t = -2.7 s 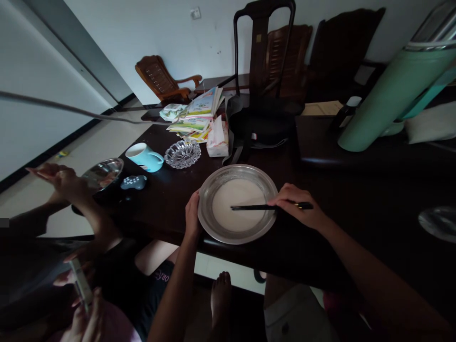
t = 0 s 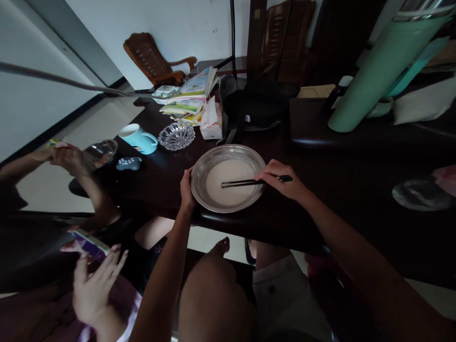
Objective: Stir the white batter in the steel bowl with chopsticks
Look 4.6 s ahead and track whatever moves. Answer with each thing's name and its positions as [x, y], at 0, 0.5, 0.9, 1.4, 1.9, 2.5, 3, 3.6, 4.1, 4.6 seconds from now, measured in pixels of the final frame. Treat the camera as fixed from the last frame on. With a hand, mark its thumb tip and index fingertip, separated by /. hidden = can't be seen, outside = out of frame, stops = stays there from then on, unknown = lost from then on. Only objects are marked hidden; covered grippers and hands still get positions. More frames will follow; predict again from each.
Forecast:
pair of black chopsticks: [255, 181] [255, 174] [248, 169] [262, 163] [267, 168] [247, 171] [261, 164] [250, 176] [249, 171] [258, 167]
left hand: [187, 170]/[198, 167] [187, 167]/[198, 166] [201, 150]/[210, 151] [221, 143]/[227, 146] [221, 143]/[225, 147] [220, 142]/[222, 145] [221, 143]/[226, 147] stops
right hand: [263, 174]/[259, 181] [262, 165]/[260, 174] [255, 156]/[251, 166] [272, 152]/[264, 162] [280, 149]/[269, 159] [259, 167]/[252, 171] [270, 156]/[260, 164] [260, 165]/[253, 174] [256, 169]/[250, 171] [263, 161]/[256, 167]

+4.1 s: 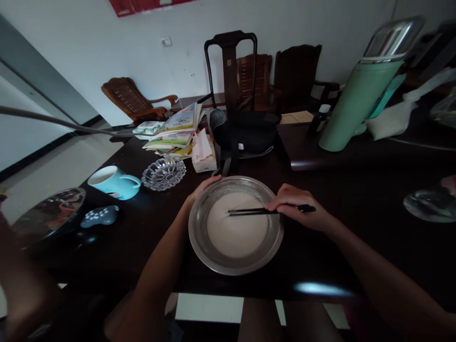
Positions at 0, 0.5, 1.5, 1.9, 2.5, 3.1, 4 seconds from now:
pair of black chopsticks: [270, 211] [280, 204] [290, 208] [287, 204] [278, 219] [287, 206] [280, 217]
right hand: [279, 207]/[270, 211] [285, 197]/[277, 205] [299, 185]/[289, 202] [296, 187]/[285, 200] [285, 199]/[277, 212] [294, 188]/[285, 201] [289, 197]/[282, 211]

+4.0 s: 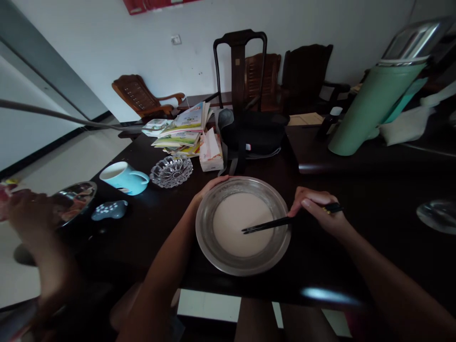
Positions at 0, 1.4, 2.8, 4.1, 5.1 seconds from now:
pair of black chopsticks: [289, 219] [293, 214] [292, 218] [276, 220] [293, 207]
right hand: [299, 200]/[291, 214] [301, 197]/[291, 209] [299, 199]/[289, 213] [287, 213]/[280, 219] [299, 199]/[290, 205]

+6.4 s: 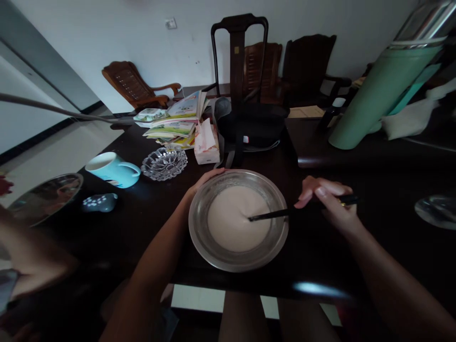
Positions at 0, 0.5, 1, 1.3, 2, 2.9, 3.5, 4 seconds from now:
pair of black chopsticks: [299, 210] [286, 215] [274, 211] [289, 215] [294, 204] [300, 207] [280, 216] [277, 214]
right hand: [309, 189]/[294, 202] [296, 200]/[285, 211] [284, 211]/[276, 213] [297, 199]/[286, 212] [301, 193]/[290, 202] [309, 187]/[297, 202] [291, 203]/[281, 213] [289, 205]/[279, 213]

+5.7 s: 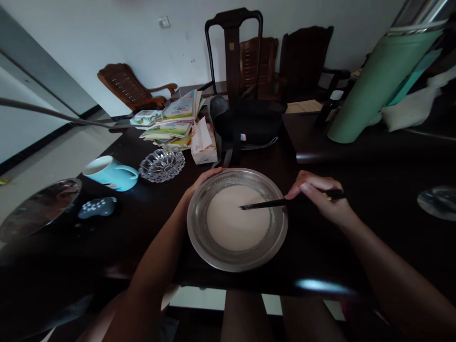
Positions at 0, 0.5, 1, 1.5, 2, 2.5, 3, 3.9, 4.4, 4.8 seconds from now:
pair of black chopsticks: [290, 201] [292, 197] [282, 199] [274, 212] [297, 212] [303, 200] [290, 197] [298, 211] [306, 202] [277, 203]
right hand: [299, 186]/[290, 198] [299, 184]/[290, 196] [286, 195]/[279, 201] [281, 204]/[274, 212] [307, 185]/[295, 202] [327, 175]/[305, 189] [296, 188]/[286, 197] [309, 187]/[296, 207] [320, 174]/[305, 191] [281, 201]/[273, 203]

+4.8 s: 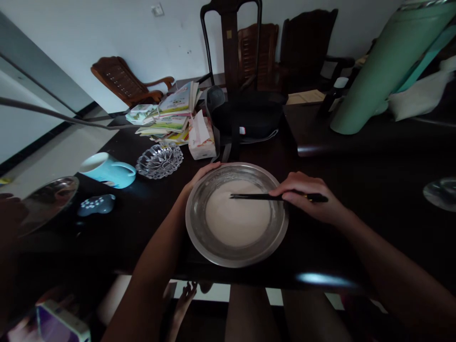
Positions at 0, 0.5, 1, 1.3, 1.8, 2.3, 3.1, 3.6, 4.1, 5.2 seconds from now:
pair of black chopsticks: [277, 198] [273, 208] [296, 206] [273, 200] [278, 211] [298, 200] [279, 215] [298, 201] [276, 198] [277, 211]
right hand: [281, 196]/[273, 198] [280, 203]/[272, 208] [310, 179]/[297, 198] [278, 199]/[271, 201] [285, 199]/[277, 209] [309, 177]/[295, 195] [285, 199]/[277, 213] [311, 179]/[296, 198] [281, 195]/[275, 201] [285, 194]/[277, 207]

